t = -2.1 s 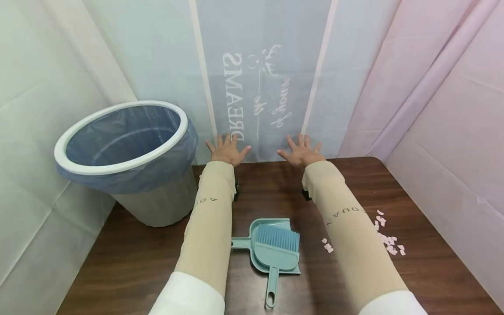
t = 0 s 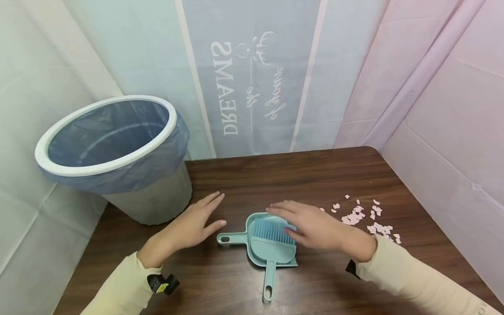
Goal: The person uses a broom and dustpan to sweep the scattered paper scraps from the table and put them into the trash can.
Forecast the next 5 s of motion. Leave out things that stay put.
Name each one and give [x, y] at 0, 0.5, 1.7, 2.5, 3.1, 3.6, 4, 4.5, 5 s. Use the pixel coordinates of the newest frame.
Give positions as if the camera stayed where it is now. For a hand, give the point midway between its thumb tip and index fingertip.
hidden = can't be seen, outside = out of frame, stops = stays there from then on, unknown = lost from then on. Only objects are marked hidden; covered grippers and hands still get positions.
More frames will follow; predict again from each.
teal hand brush: [272, 244] [272, 244] [272, 242] [273, 239] [267, 225] [269, 218] [283, 208] [310, 189] [325, 188]
left hand: [228, 210] [239, 234] [245, 239] stops
right hand: [278, 222] [272, 276] [267, 289] [271, 272] [280, 235] [281, 222] [296, 207] [326, 187] [336, 185]

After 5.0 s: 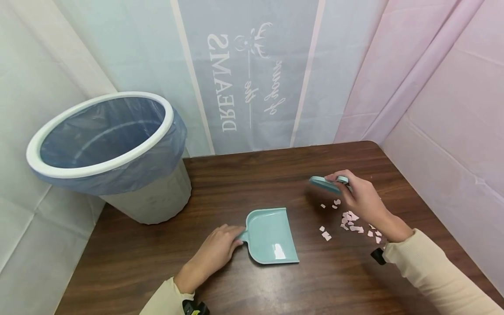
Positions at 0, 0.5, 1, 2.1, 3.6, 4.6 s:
teal hand brush: [326, 185] [329, 191] [328, 197] [343, 207] hidden [319, 213]
small bunch of pink paper scraps: [326, 233] [326, 233] [326, 233] [331, 230] [313, 236] [312, 234]
right hand: [338, 182] [340, 186] [339, 192] [356, 196] unknown

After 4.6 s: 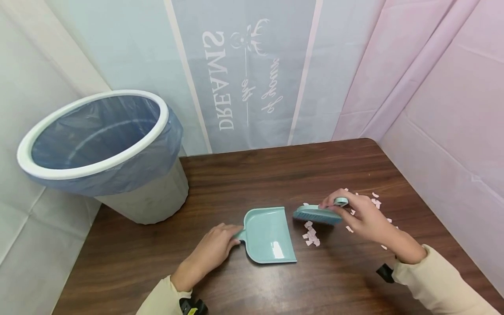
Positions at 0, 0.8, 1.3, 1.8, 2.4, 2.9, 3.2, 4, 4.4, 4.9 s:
teal hand brush: [318, 214] [324, 226] [312, 197] [321, 202] [332, 210] [335, 202] [329, 204] [303, 221] [292, 226] [284, 221]
small bunch of pink paper scraps: [311, 234] [310, 230] [309, 227] [309, 228] [310, 229] [310, 229] [310, 229] [295, 230] [288, 232] [279, 231]
right hand: [333, 210] [337, 212] [328, 197] unknown

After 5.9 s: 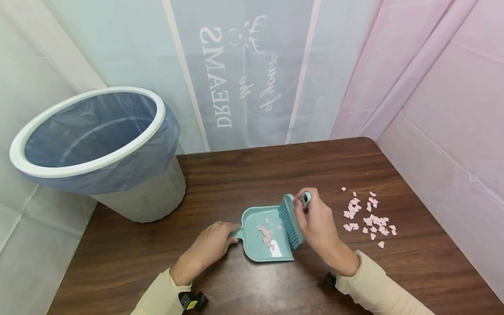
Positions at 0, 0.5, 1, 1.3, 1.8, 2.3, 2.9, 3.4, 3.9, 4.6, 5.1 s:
teal plastic dustpan: [261, 234] [262, 234] [261, 234] [259, 234] [258, 233] [258, 233] [257, 233] [258, 234] [259, 235] [248, 224] [230, 205]
teal hand brush: [291, 220] [300, 219] [292, 223] [302, 218] [291, 230] [297, 222] [323, 221] [349, 219] stops
small bunch of pink paper scraps: [267, 235] [267, 235] [267, 235] [267, 235] [267, 235] [267, 235] [267, 235] [267, 235] [262, 236] [252, 225] [235, 206]
left hand: [243, 239] [243, 238] [243, 236] [241, 236] [239, 235] [239, 235] [239, 235] [239, 235] [240, 236] [226, 226] [203, 207]
right hand: [304, 199] [306, 199] [306, 201] [312, 198] [301, 208] [313, 201] [344, 198] [371, 196] stops

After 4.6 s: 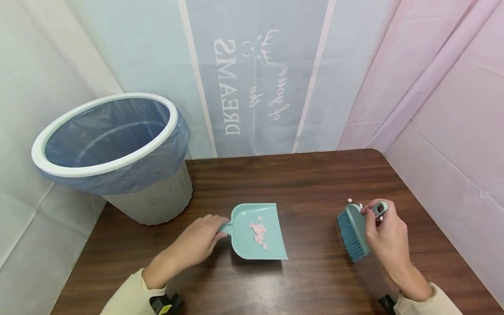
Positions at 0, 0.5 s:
teal plastic dustpan: [254, 231] [237, 211]
small bunch of pink paper scraps: [258, 232] [243, 213]
left hand: [232, 232] [211, 212]

